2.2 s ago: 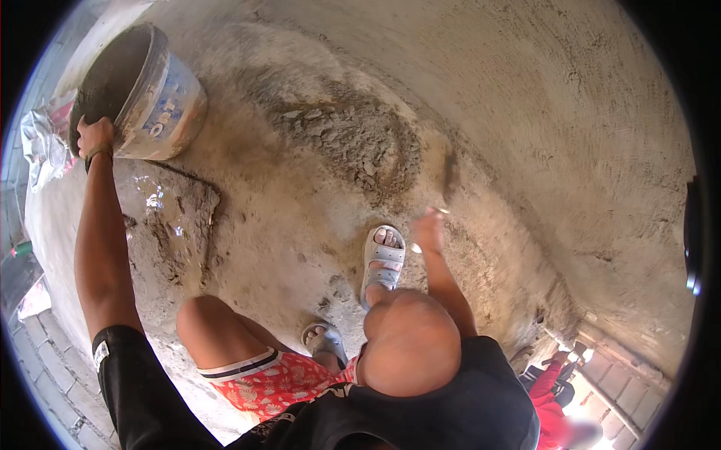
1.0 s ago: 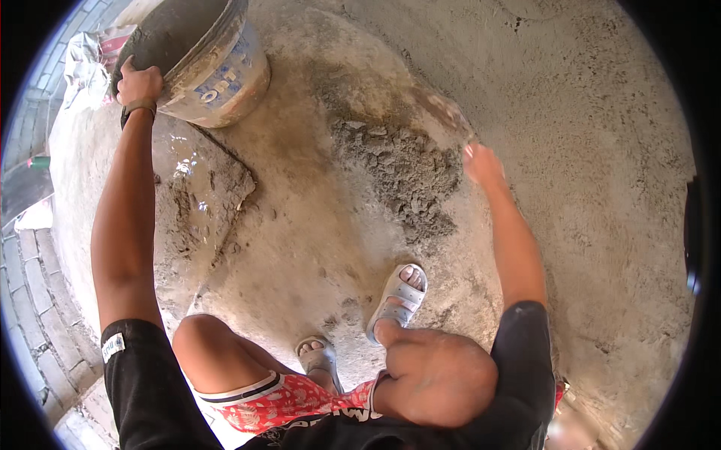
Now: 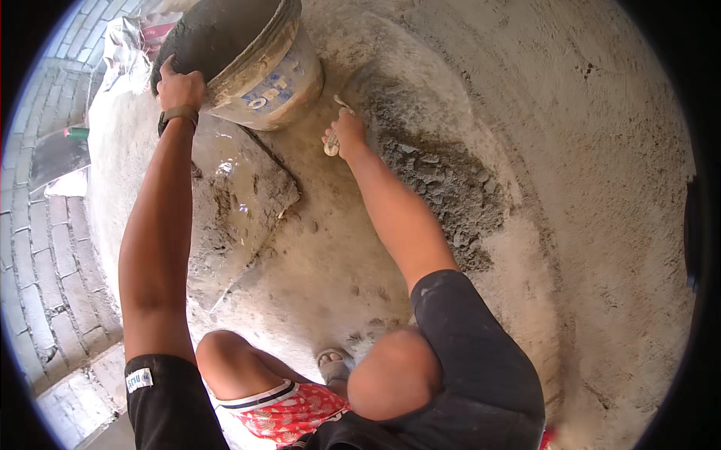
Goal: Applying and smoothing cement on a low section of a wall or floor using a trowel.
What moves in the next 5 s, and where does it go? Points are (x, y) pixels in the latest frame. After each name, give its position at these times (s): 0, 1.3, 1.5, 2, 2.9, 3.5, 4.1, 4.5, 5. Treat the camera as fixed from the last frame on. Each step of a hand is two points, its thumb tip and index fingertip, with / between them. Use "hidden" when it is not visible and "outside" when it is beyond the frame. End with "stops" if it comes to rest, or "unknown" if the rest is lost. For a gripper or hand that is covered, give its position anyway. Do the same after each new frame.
cement-stained white plastic bucket: (239, 62) (252, 74) stops
pointed metal trowel: (344, 105) (496, 288) (503, 298) (457, 241) (274, 26) (513, 193) (515, 154) (524, 209) (520, 185)
left hand: (197, 69)/(177, 52) (404, 162)/(386, 124) (457, 190)/(443, 151) (474, 196)/(458, 169) outside (213, 40)/(190, 34) (419, 227)/(394, 199) (421, 205)/(397, 173) (437, 213)/(417, 179)
right hand: (349, 112)/(345, 119) (470, 334)/(480, 330) (478, 326)/(487, 324) (450, 253)/(457, 248) (244, 14)/(267, 25) (506, 244)/(518, 233) (523, 200)/(529, 187) (515, 256)/(523, 246) (510, 234)/(516, 230)

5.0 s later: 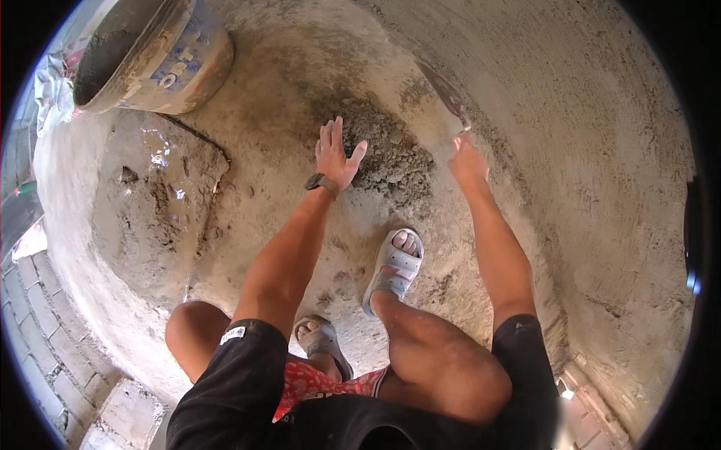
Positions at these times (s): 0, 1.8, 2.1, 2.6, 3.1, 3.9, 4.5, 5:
pointed metal trowel: (451, 101) outside outside (411, 168) (379, 142) (385, 218) (190, 72) (390, 24)
right hand: (454, 152)/(460, 147) outside (335, 20)/(340, 2) (434, 209)/(439, 202) (420, 169)/(416, 161) (381, 240)/(383, 238) (206, 115)/(230, 126) (409, 75)/(414, 62)

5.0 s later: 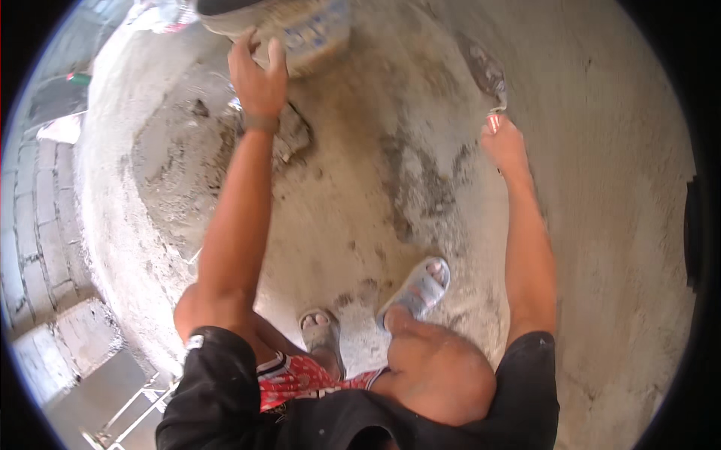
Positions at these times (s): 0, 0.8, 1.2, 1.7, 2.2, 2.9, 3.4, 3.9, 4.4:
pointed metal trowel: (488, 81) (421, 163) (486, 206) (476, 244) (404, 222) (455, 23) (395, 268) (357, 221) (512, 297)
left hand: (288, 45)/(263, 32) (390, 209)/(367, 183) (400, 223)/(385, 192) (404, 223)/(392, 190) (408, 205)/(398, 177) outside outside (307, 5)/outside outside
right hand: (489, 129)/(495, 120) (452, 189)/(449, 181) (468, 254)/(476, 244) (464, 293)/(465, 291) (407, 266)/(407, 263) (481, 86)/(492, 74) (410, 272)/(404, 265) (386, 249)/(390, 248) (481, 339)/(481, 337)

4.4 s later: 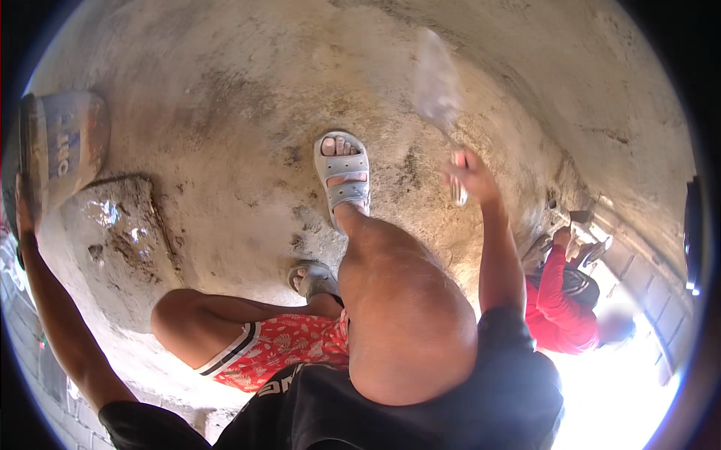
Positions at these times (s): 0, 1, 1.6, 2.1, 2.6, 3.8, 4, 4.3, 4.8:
pointed metal trowel: (437, 96) (397, 176) (456, 155) (271, 80) (253, 86) (245, 74) (327, 60) (310, 85) (155, 117)
left hand: (26, 186)/(18, 172) (34, 181)/(31, 147) (43, 149)/(26, 159) (39, 164)/(20, 180) (40, 161)/(17, 181) (123, 148)/(88, 154) (194, 131)/(164, 127) (226, 109)/(195, 106) (107, 154)/(91, 167)
right hand: (446, 161)/(447, 157) (331, 203)/(346, 189) (399, 139)/(398, 142) (280, 133)/(289, 129) (242, 141)/(247, 136) (308, 92)/(305, 87) (341, 105)/(345, 104) (330, 128)/(332, 130) (190, 136)/(192, 136)

